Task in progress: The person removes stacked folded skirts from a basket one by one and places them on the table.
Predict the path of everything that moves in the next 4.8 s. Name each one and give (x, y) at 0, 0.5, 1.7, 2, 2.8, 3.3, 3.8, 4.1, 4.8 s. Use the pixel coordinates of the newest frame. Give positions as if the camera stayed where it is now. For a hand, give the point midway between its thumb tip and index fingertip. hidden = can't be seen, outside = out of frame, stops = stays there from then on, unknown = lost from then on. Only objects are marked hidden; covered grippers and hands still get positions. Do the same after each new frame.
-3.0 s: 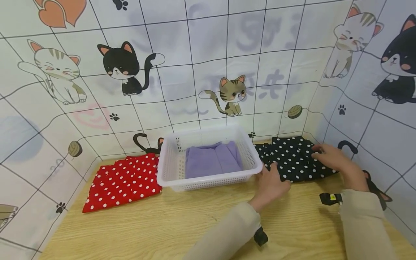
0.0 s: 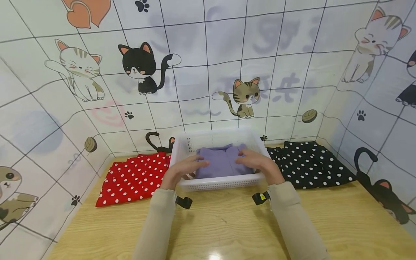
left hand: (209, 161) (206, 159) (208, 160) (210, 161) (207, 154) (207, 157) (206, 157) (207, 157) (205, 150)

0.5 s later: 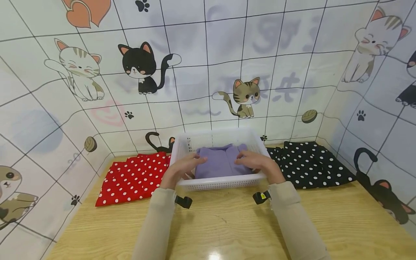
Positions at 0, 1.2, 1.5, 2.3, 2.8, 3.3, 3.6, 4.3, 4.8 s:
folded purple skirt: (222, 162) (222, 163) (222, 163) (220, 164) (223, 164) (221, 164) (222, 165) (220, 157) (218, 147)
left hand: (206, 158) (208, 160) (210, 161) (207, 154) (207, 157) (206, 157) (207, 157) (205, 150) (201, 142)
right hand: (238, 160) (240, 160) (240, 160) (238, 156) (241, 161) (238, 158) (238, 157) (237, 153) (236, 142)

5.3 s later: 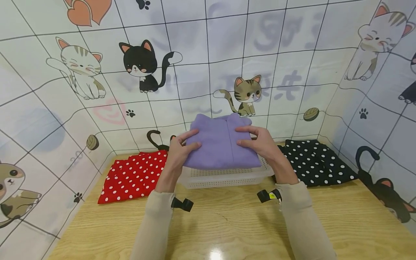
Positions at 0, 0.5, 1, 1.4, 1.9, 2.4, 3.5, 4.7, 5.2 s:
folded purple skirt: (221, 142) (221, 144) (222, 148) (226, 151) (229, 157) (227, 162) (220, 167) (225, 175) (226, 178)
left hand: (202, 137) (202, 137) (202, 140) (202, 144) (205, 151) (202, 157) (195, 155) (201, 164) (202, 165)
right hand: (239, 136) (238, 137) (240, 139) (244, 141) (247, 146) (248, 154) (244, 159) (245, 161) (245, 164)

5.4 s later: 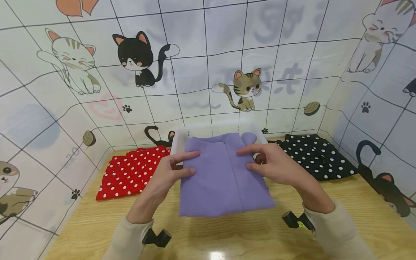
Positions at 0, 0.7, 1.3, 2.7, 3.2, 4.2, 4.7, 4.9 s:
folded purple skirt: (224, 176) (225, 182) (225, 187) (232, 200) (235, 210) (233, 223) (236, 225) (236, 226)
left hand: (199, 162) (199, 168) (200, 172) (206, 184) (209, 194) (210, 207) stops
right hand: (245, 161) (244, 167) (244, 171) (253, 182) (253, 191) (254, 212) (253, 215) (253, 216)

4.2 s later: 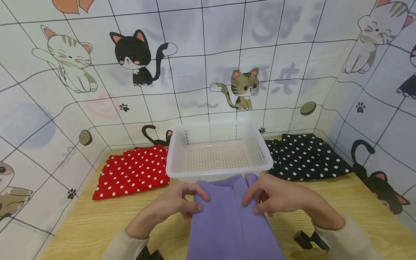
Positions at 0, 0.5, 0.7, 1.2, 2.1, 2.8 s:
right hand: (251, 210) (251, 214) (251, 214) (252, 215) (256, 217) unknown

